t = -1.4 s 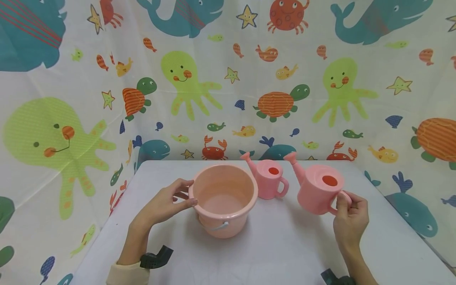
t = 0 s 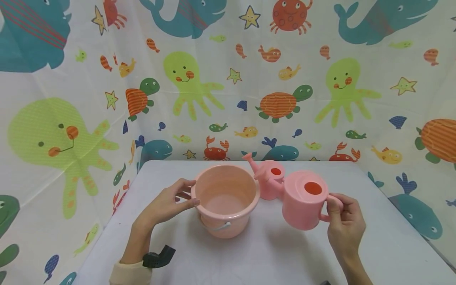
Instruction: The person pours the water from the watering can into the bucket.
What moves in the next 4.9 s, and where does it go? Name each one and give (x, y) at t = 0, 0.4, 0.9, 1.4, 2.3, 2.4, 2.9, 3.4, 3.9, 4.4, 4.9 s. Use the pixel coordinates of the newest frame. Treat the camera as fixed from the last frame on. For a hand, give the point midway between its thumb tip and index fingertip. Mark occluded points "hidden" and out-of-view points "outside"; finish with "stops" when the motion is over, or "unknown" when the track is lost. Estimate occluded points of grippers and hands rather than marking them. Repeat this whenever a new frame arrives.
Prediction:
large pink watering can: (304, 201) (297, 205) (294, 206) (294, 204) (295, 200) (295, 200) (295, 196) stops
right hand: (327, 196) (320, 197) (315, 197) (315, 194) (313, 188) (313, 187) (311, 184) (311, 181) stops

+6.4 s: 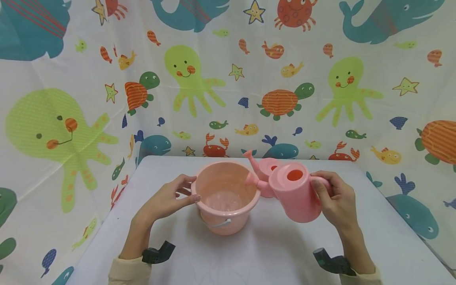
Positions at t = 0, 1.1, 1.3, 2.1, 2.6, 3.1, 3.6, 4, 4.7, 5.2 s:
large pink watering can: (296, 193) (296, 194) (296, 194) (296, 193) (296, 192) (293, 196) (293, 194) (290, 192) (292, 185) (292, 185)
right hand: (309, 179) (309, 179) (309, 179) (308, 178) (307, 178) (304, 181) (303, 180) (302, 177) (302, 171) (302, 171)

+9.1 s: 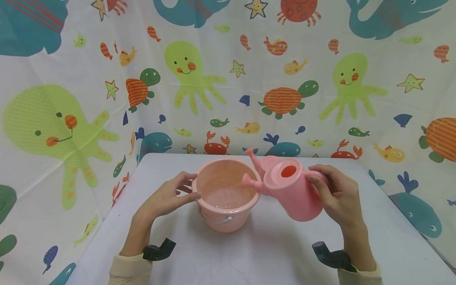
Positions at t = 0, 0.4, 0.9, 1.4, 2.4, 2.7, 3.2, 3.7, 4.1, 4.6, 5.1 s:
right hand: (307, 174) (305, 175) (305, 176) (305, 174) (304, 176) (303, 174) (302, 174) (301, 174) (299, 173) stops

